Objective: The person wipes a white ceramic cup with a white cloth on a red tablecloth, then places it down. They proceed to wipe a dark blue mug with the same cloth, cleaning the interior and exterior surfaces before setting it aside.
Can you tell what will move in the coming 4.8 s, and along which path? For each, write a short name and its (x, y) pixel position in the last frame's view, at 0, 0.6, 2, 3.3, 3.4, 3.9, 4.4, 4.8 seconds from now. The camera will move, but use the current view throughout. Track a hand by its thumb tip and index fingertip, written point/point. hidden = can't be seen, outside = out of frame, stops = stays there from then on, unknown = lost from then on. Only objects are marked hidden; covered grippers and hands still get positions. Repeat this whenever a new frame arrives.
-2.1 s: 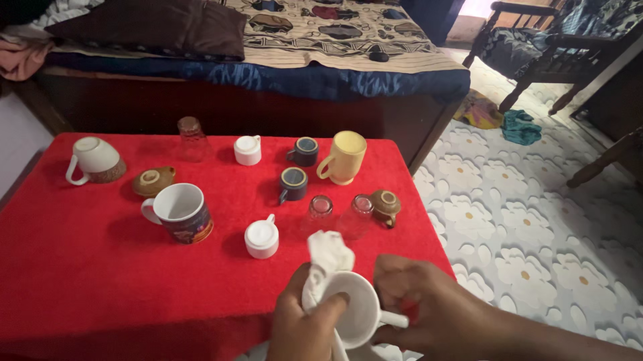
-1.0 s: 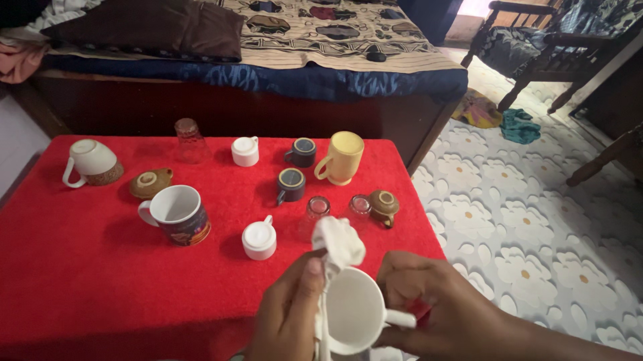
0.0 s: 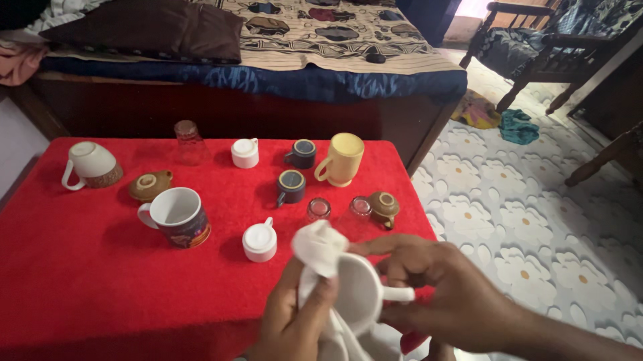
small white ceramic cup: (353, 294) (343, 294) (376, 288) (384, 285) (390, 296) (392, 303) (391, 300) (378, 290)
white cloth: (320, 265) (304, 271) (343, 270) (357, 298) (334, 294) (329, 298) (325, 290) (353, 308)
left hand: (330, 279)/(334, 241) (319, 287)/(313, 244) (360, 324)/(357, 292) (369, 328)/(375, 298) (371, 337)/(380, 308) (369, 340)/(379, 309) (365, 340)/(377, 306) (365, 326)/(372, 290)
right hand: (381, 310)/(408, 299) (381, 311)/(387, 306) (399, 311)/(404, 299) (399, 258)/(368, 274) (384, 253)/(379, 288) (387, 256)/(379, 289) (393, 279)/(365, 270) (403, 286)/(375, 256)

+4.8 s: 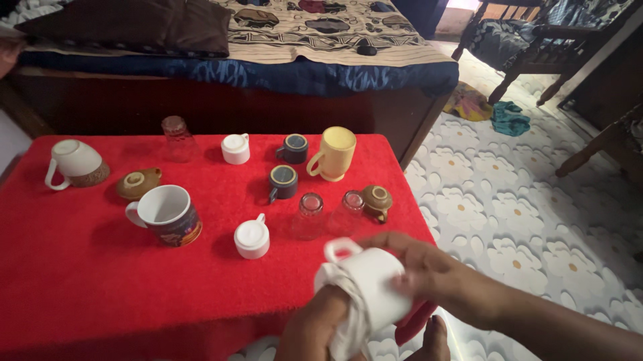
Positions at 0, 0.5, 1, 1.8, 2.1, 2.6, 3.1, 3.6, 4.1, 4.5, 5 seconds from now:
small white ceramic cup: (372, 288) (368, 289) (376, 291) (368, 290) (386, 299) (362, 285) (383, 300) (406, 314) (384, 296) (395, 313) (400, 285)
white cloth: (347, 306) (347, 311) (344, 319) (331, 315) (320, 296) (318, 309) (342, 304) (316, 293) (352, 313) (334, 305) (327, 297)
left hand: (359, 324)/(367, 287) (357, 332)/(367, 291) (360, 329)/(367, 286) (349, 330)/(357, 284) (365, 346)/(375, 298) (330, 337)/(335, 283) (360, 342)/(370, 292) (357, 350)/(372, 306) (355, 338)/(365, 294) (374, 353)/(387, 308) (311, 310)/(323, 281)
right hand: (398, 284)/(369, 253) (398, 292)/(365, 277) (412, 320)/(375, 269) (403, 324)/(366, 259) (398, 256)/(389, 270) (413, 330)/(381, 245) (401, 311)/(355, 268) (407, 264)/(368, 294) (416, 300)/(362, 256) (402, 308)/(362, 287) (403, 322)/(371, 239)

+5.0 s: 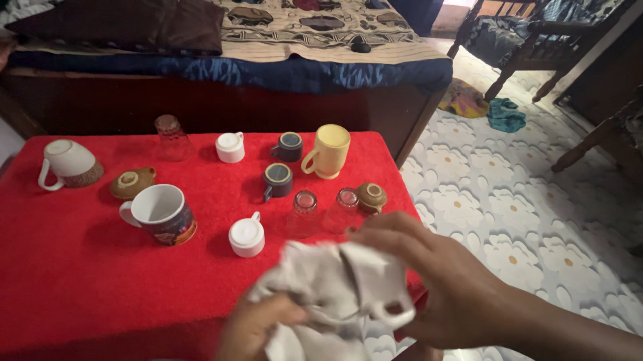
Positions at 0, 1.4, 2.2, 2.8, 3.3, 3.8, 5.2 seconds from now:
small white ceramic cup: (376, 281) (346, 253) (280, 206) (218, 240) (212, 199) stops
white cloth: (316, 296) (316, 299) (292, 288) (268, 313) (280, 302) (248, 222) (279, 247)
dark blue mug: (277, 180) (277, 180) (277, 180) (277, 180) (294, 201) (310, 232) (318, 252)
left hand: (300, 308)/(313, 279) (289, 261)/(315, 251) (302, 289)/(292, 297) (310, 272)/(313, 272) (309, 268)/(311, 256) (314, 274)/(307, 248) (273, 263)/(275, 251)
right hand: (389, 318)/(355, 236) (354, 303)/(372, 267) (285, 226)/(295, 213) (225, 256)/(240, 220) (289, 222)/(299, 189) (323, 256)/(312, 226) (342, 303)/(334, 261)

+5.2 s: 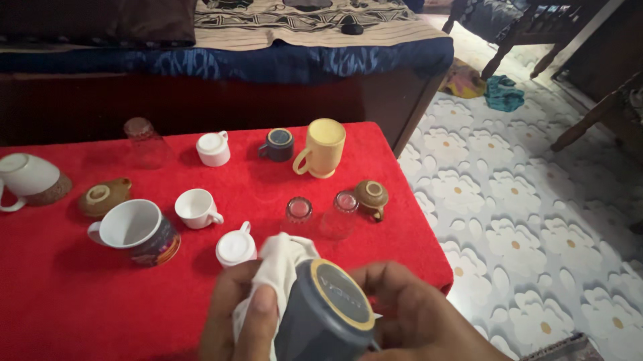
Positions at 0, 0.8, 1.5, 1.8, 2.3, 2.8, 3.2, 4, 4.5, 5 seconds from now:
white cloth: (276, 273) (309, 292) (246, 304) (292, 289) outside (296, 300) (290, 292) (332, 315) (366, 338) (347, 351)
dark blue mug: (323, 315) (340, 340) outside (317, 334) (305, 328) (337, 318) (314, 344) (371, 354) (387, 325) (379, 342)
left hand: (268, 294)/(271, 276) (344, 313)/(340, 285) (335, 337)/(337, 274) (282, 291)/(308, 260) (266, 277)/(310, 267) (328, 344)/(306, 278) (269, 289)/(305, 267) (344, 327)/(333, 289) outside/(368, 333) (350, 360)/(342, 335)
right hand: (351, 346)/(340, 288) (370, 341)/(364, 356) (359, 328)/(352, 353) (368, 343)/outside (360, 317)/(361, 346) (355, 354)/(345, 355) (375, 352)/(349, 351) (364, 273)/(347, 289) (386, 254)/(367, 274) (374, 272)/(368, 278)

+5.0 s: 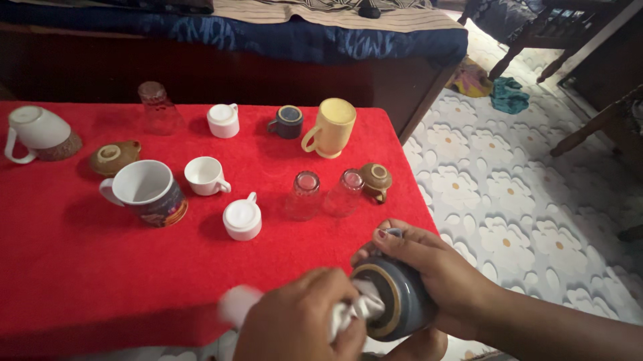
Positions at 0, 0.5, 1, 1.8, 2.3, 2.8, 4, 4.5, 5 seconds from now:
white cloth: (354, 309) (343, 288) (345, 290) (336, 290) (360, 297) (371, 322) (359, 301) (374, 322) (372, 329)
left hand: (357, 318)/(350, 294) (352, 299)/(348, 275) (355, 299)/(349, 274) (343, 301)/(340, 274) (368, 301)/(361, 278) (383, 324)/(376, 302) (372, 305)/(364, 280) (381, 326)/(376, 300) (372, 334)/(371, 305)
right hand: (384, 235)/(377, 241) (380, 233)/(374, 240) (372, 238)/(365, 243) (370, 238)/(368, 246) (373, 238)/(369, 246) (373, 243)/(368, 248) (372, 244)/(367, 252) (376, 245)/(370, 247) (378, 243)/(373, 247)

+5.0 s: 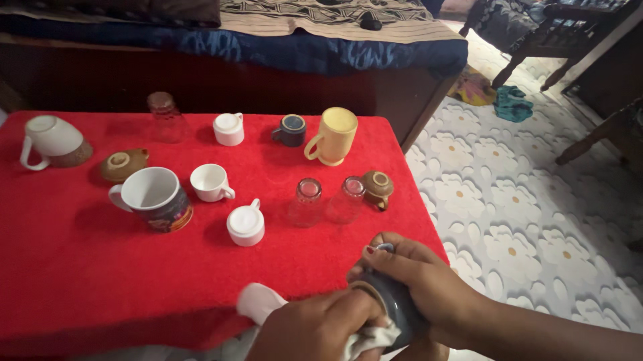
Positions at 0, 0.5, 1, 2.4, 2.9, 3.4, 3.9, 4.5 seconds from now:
white cloth: (369, 338) (358, 343) (345, 332) (348, 337) (346, 337) (346, 337) (343, 335) (332, 305)
left hand: (369, 343)/(367, 314) (362, 339)/(360, 318) (358, 330)/(349, 303) (361, 339)/(360, 313) (357, 339)/(360, 318) (358, 342)/(360, 314) (356, 338)/(356, 313) (340, 316)/(339, 288)

